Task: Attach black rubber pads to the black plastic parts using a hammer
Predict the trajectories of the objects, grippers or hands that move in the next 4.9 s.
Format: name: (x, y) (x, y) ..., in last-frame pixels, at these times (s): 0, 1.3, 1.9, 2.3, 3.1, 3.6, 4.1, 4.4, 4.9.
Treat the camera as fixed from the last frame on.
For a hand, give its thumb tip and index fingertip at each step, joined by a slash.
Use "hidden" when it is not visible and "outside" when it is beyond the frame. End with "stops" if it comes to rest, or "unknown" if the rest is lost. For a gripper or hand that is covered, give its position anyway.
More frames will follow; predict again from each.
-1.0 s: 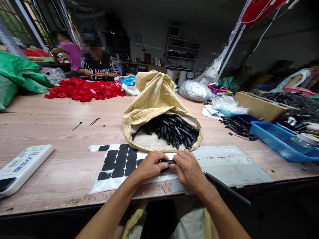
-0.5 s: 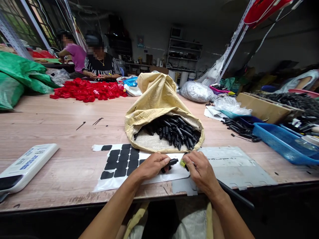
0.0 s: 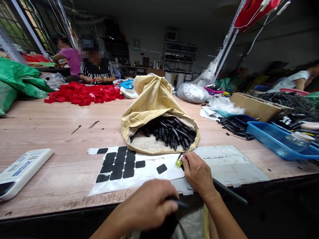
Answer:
small hammer with yellow tip and black handle: (212, 179) (212, 180) (208, 178) (204, 180) (195, 180) (209, 177) stops
black plastic part: hidden (158, 150) (160, 162) (163, 164) (162, 163) (163, 159) (164, 162) (173, 235) hidden
left hand: (174, 206)/(179, 203) (161, 154)/(164, 140) (162, 166)/(162, 162) (167, 167)/(166, 164) (166, 167)/(166, 165) (162, 155)/(158, 166) (165, 159)/(162, 171) outside/(170, 238) (159, 145)/(162, 149)
right hand: (184, 158)/(185, 162) (184, 159)/(184, 162) (192, 167)/(195, 170) (189, 167)/(185, 156) (181, 169)/(175, 158) (194, 165)/(188, 158) stops

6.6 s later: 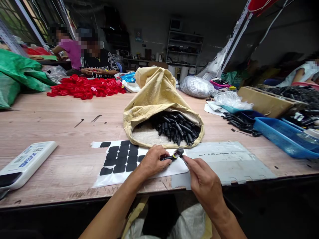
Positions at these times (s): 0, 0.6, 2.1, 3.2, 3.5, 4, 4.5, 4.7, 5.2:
small hammer with yellow tip and black handle: (205, 177) (208, 173) (215, 174) (215, 173) (214, 174) (205, 179) (207, 176) (216, 174) (217, 174)
left hand: (171, 161)/(171, 159) (170, 161)/(171, 159) (181, 168)/(181, 173) (167, 163)/(169, 159) (168, 163)/(169, 159) (168, 163)/(169, 160) (166, 164)/(169, 160) (167, 161)/(169, 158) (166, 153)/(167, 159)
right hand: (194, 166)/(185, 155) (194, 161)/(188, 152) (198, 160)/(193, 154) (198, 160)/(193, 154) (198, 161)/(192, 151) (192, 166)/(182, 156) (192, 162)/(185, 153) (198, 160)/(193, 155) (199, 161)/(195, 155)

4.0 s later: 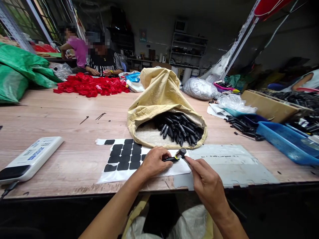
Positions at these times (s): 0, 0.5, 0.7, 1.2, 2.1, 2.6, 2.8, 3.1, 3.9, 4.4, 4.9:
small hammer with yellow tip and black handle: (208, 181) (210, 177) (219, 176) (220, 176) (221, 176) (220, 175) (220, 176) (220, 175) (211, 181) (208, 178) (218, 175)
black plastic part: (163, 129) (163, 129) (163, 129) (163, 129) (163, 129) (164, 129) (161, 130) (171, 158) (170, 161) (171, 159) (171, 158)
left hand: (171, 163)/(172, 160) (169, 164)/(172, 160) (170, 161)/(172, 158) (170, 153)/(170, 159) (187, 220)/(188, 220) (165, 130)/(163, 127) (162, 133)/(161, 129) (171, 160)/(172, 156) (170, 163)/(173, 160) (171, 163)/(173, 160) (171, 154)/(169, 162)
right hand: (195, 167)/(186, 157) (195, 163)/(189, 154) (201, 161)/(196, 156) (202, 162)/(197, 156) (202, 162)/(197, 156) (202, 162)/(197, 156) (202, 162)/(197, 156) (201, 162)/(197, 156) (196, 166)/(188, 156) (192, 164)/(186, 154) (199, 162)/(195, 157)

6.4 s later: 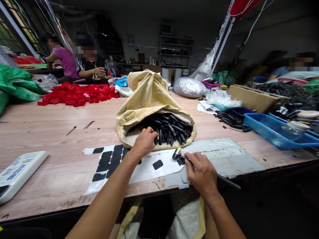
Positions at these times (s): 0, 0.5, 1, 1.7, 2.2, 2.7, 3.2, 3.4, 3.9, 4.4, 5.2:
small hammer with yellow tip and black handle: (206, 171) (207, 171) (206, 171) (193, 180) (203, 174) (210, 172) (209, 172) (210, 173) (209, 172) (209, 172) (193, 176)
black plastic part: (156, 138) (158, 152) (161, 162) (160, 160) (161, 159) (161, 159) (165, 166) (173, 226) hidden hidden hidden
black plastic part: (160, 137) (160, 137) (160, 137) (160, 137) (160, 137) (160, 137) (160, 137) (160, 137) (161, 138) (158, 149) (160, 161)
left hand: (153, 139)/(159, 137) (161, 155)/(162, 152) (162, 165)/(161, 162) (162, 164)/(161, 162) (163, 161)/(162, 161) (159, 155)/(156, 165) (165, 165)/(165, 172) (170, 223)/(170, 228) (157, 146)/(166, 145) (161, 152)/(163, 149) (161, 165)/(161, 162)
right hand: (188, 160)/(185, 155) (189, 160)/(185, 154) (190, 159)/(185, 153) (178, 166)/(169, 156) (188, 160)/(183, 152) (191, 161)/(187, 155) (191, 161)/(187, 155) (191, 160)/(187, 155) (191, 160)/(187, 155) (191, 161)/(187, 155) (180, 163)/(172, 154)

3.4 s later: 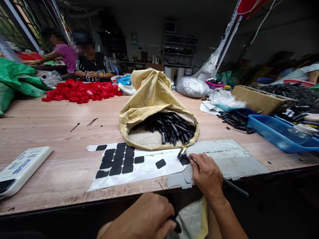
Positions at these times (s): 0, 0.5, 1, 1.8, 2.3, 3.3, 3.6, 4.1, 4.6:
small hammer with yellow tip and black handle: (212, 173) (212, 173) (212, 173) (197, 176) (198, 178) (213, 170) stops
black plastic part: (163, 137) (164, 137) (161, 148) (162, 160) (162, 160) (163, 157) hidden hidden hidden
left hand: (172, 222)/(172, 227) (160, 144)/(168, 144) (163, 151)/(166, 148) (163, 164)/(163, 161) (163, 164)/(163, 161) (162, 152)/(157, 162) (171, 191)/(168, 198) (159, 131)/(162, 126) (159, 133)/(161, 129)
right hand: (193, 160)/(190, 155) (193, 160)/(190, 155) (193, 160)/(190, 155) (183, 163)/(175, 153) (183, 163)/(176, 154) (194, 159)/(191, 154) stops

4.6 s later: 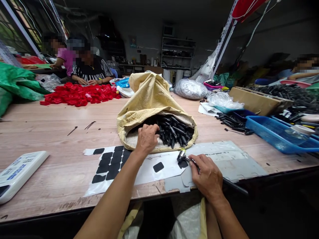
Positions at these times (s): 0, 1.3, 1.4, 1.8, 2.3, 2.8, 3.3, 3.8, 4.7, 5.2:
small hammer with yellow tip and black handle: (212, 174) (191, 183) (194, 179) (203, 177) (210, 173) stops
black plastic part: (154, 131) (160, 162) (162, 162) (162, 162) (162, 161) (162, 160) (164, 162) (165, 163) (165, 161) (166, 164)
left hand: (157, 135)/(159, 132) (163, 166)/(162, 163) (163, 166)/(163, 162) (163, 164)/(163, 162) (160, 156)/(160, 165) (160, 154)/(159, 164) (164, 158)/(165, 163) (164, 163)/(166, 164) (164, 161)/(167, 162) (165, 163)/(168, 163)
right hand: (193, 162)/(190, 158) (176, 167)/(169, 159) (179, 166)/(172, 157) (187, 163)/(182, 155) (191, 161)/(188, 157) (190, 162)/(188, 156) (169, 164)/(170, 163) (170, 164)/(173, 169) (175, 165)/(175, 161) (168, 169)/(171, 167)

